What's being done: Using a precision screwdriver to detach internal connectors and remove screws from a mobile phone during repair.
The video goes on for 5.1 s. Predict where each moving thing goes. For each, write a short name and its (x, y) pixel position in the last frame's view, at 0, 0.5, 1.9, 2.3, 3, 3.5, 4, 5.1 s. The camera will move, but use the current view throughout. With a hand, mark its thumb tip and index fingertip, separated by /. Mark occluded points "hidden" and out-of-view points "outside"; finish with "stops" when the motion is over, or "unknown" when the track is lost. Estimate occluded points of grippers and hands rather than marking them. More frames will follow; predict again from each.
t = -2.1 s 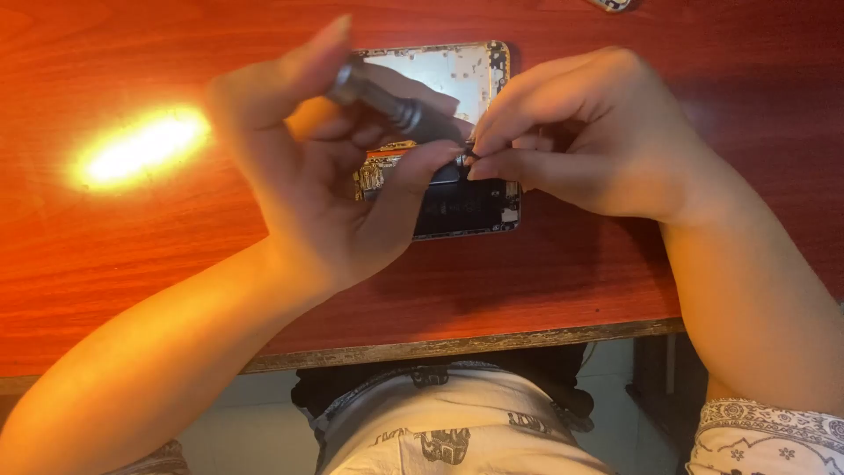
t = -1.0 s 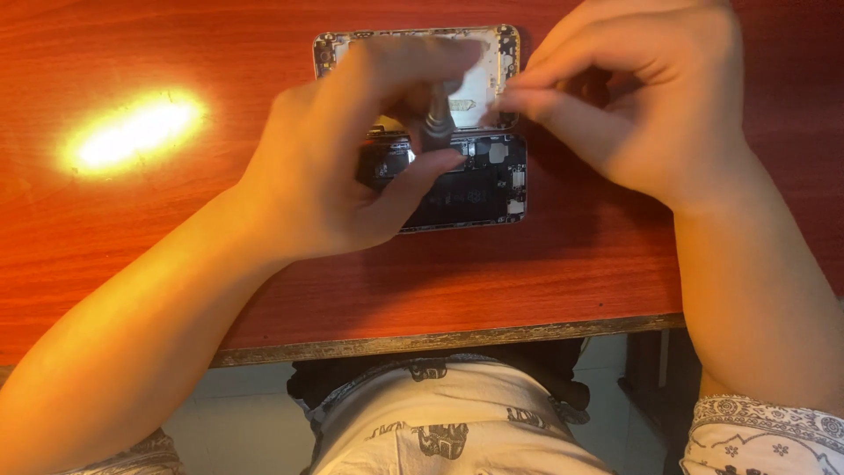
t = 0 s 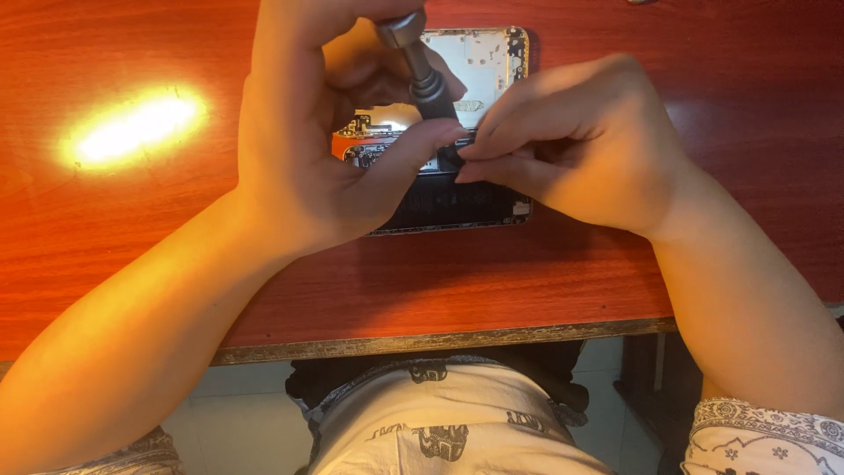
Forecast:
silver and black precision screwdriver: (427, 87) (418, 86) (404, 10) (399, 6) (391, 7) (434, 42) (422, 35) (537, 153)
left hand: (453, 123)/(400, 19) (450, 123)/(378, 10) (431, 42)/outside (434, 41)/outside (435, 38)/outside (460, 66)/(416, 15) (462, 63)/outside (540, 177)/(565, 104)
right hand: (460, 181)/(465, 161) (457, 153)/(472, 144) outside/(573, 39) (487, 72)/(507, 61) (445, 95)/(466, 88) (452, 97)/(459, 91) (502, 97)/(502, 64) (567, 145)/(609, 142)

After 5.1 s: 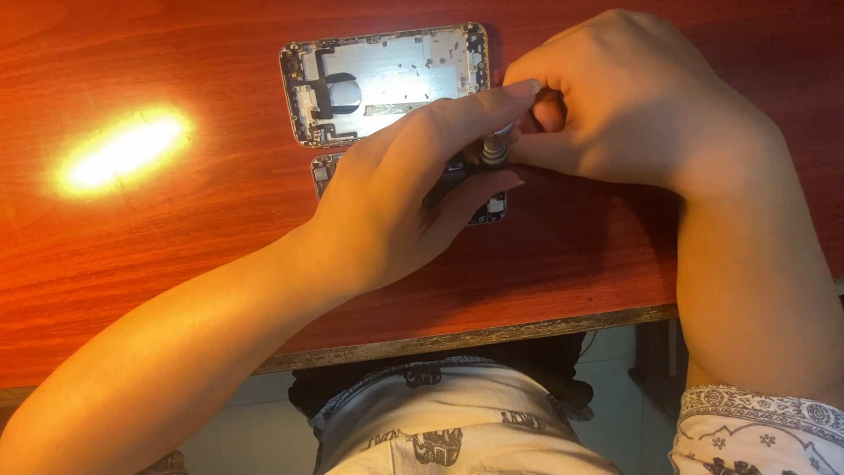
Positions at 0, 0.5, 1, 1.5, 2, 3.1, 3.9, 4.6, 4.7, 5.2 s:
silver and black precision screwdriver: (494, 149) (496, 153) hidden hidden hidden (375, 19) (390, 25) outside outside (403, 39)
left hand: (504, 173)/(512, 98) (509, 176)/(517, 104) (559, 188)/(560, 190) (549, 186)/(566, 217) (565, 205)/(566, 228) (395, 46)/outside (410, 55)/outside (391, 20)/outside (393, 23)/outside (419, 54)/outside
right hand: (535, 137)/(576, 131) (531, 139)/(566, 134) (523, 151)/(544, 146) (528, 144)/(551, 142) (513, 139)/(564, 139) (485, 159)/(542, 149) (471, 127)/(481, 102) (430, 93)/(436, 79) (441, 76)/(451, 62) (438, 91)/(454, 83)

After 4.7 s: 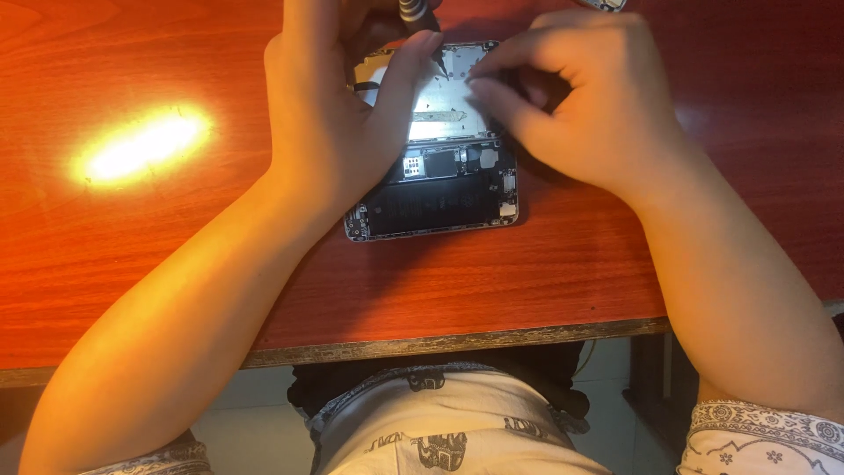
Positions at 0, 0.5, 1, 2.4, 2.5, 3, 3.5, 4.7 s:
silver and black precision screwdriver: (414, 12) (446, 52) (465, 71) (523, 138) (522, 138) hidden hidden hidden
left hand: (431, 38)/outside (456, 66)/outside (474, 83)/(475, 4) (513, 153)/(541, 94) (511, 152)/(539, 91) (546, 164)/(574, 140) (567, 160)/(587, 188) (546, 156)/(581, 186)
right hand: (467, 89)/(476, 76) (462, 102)/(477, 95) (469, 110)/(494, 121) (547, 132)/(587, 128) (549, 132)/(588, 128) (547, 141)/(574, 133) (539, 138)/(570, 132) (555, 145)/(570, 134)

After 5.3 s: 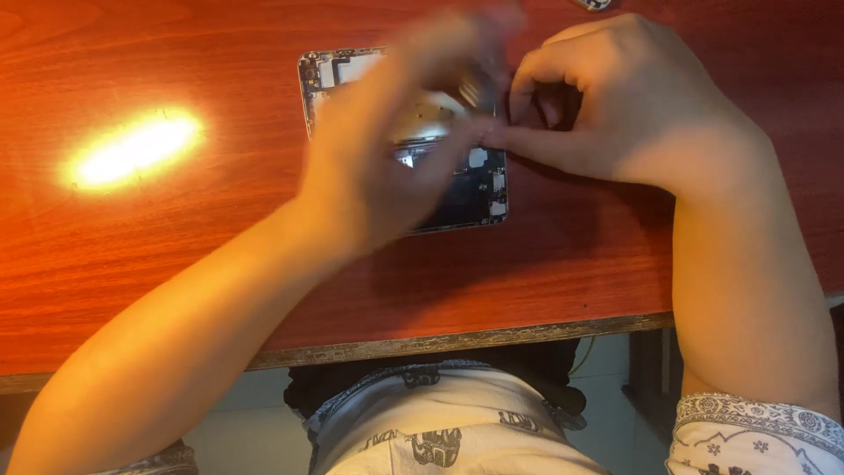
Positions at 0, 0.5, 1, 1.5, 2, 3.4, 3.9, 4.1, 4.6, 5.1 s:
silver and black precision screwdriver: (475, 91) (427, 43) (449, 71) (441, 66) (445, 70) (506, 164) (507, 163) (507, 166) hidden hidden
left hand: (480, 108)/(489, 55) (446, 72)/(408, 9) (473, 95)/(435, 13) (458, 89)/(433, 12) (459, 89)/(440, 13) (513, 186)/(534, 127) (512, 185)/(542, 125) (516, 188)/(543, 130) (560, 220)/(541, 233) (545, 211)/(553, 249)
right hand: (509, 143)/(545, 130) (476, 125)/(490, 108) (457, 126)/(506, 130) (466, 117)/(481, 97) (471, 119)/(491, 104) (535, 147)/(550, 142) (540, 144)/(549, 142) (539, 148)/(546, 145) (532, 153)/(535, 142) (534, 151)/(536, 142)

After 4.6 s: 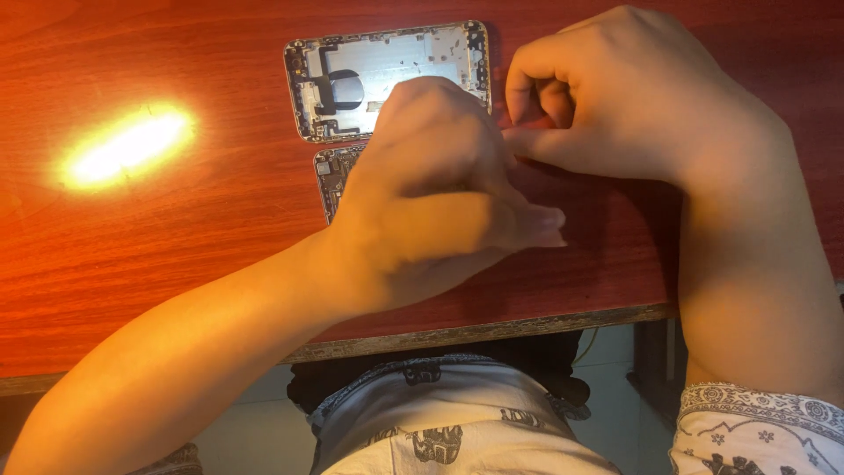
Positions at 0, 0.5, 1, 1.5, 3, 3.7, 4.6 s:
silver and black precision screwdriver: hidden hidden hidden outside (444, 76) (449, 108) hidden
left hand: (560, 214)/(541, 228) (545, 205)/(553, 245) (527, 200)/(580, 194) (380, 30)/outside (446, 87)/(444, 7) (453, 119)/(460, 42) (469, 134)/(500, 106)
right hand: (531, 143)/(535, 131) (534, 140)/(536, 130) (503, 145)/(534, 131) (494, 145)/(534, 128) (460, 115)/(484, 115) (503, 125)/(544, 125) (495, 141)/(543, 137)

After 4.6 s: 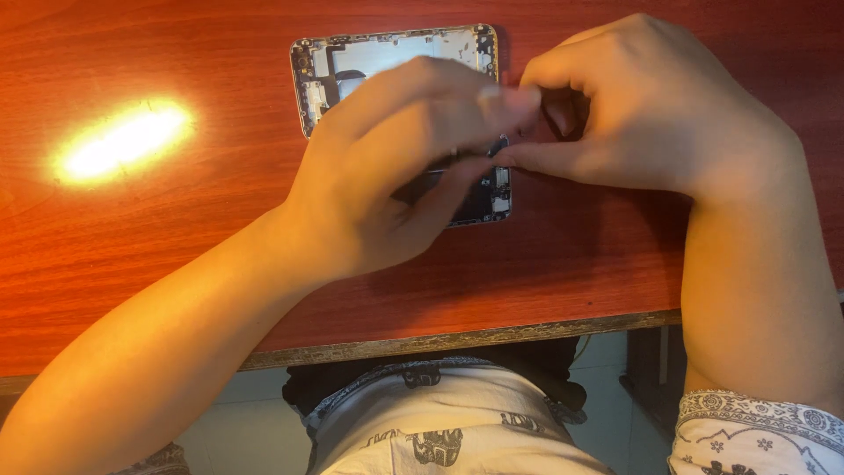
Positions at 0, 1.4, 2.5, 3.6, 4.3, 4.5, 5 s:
silver and black precision screwdriver: hidden hidden (454, 86) (425, 77) (434, 73) (436, 77) hidden
left hand: (484, 138)/(519, 111) (490, 150)/(536, 117) (461, 107)/(448, 14) (448, 110)/(403, 4) (450, 107)/(436, 13) (450, 112)/(441, 11) (482, 133)/(478, 135)
right hand: (505, 144)/(552, 141) (508, 150)/(568, 139) (464, 132)/(486, 120) (467, 137)/(473, 102) (497, 153)/(536, 147) (496, 154)/(538, 146) (496, 146)/(543, 141)

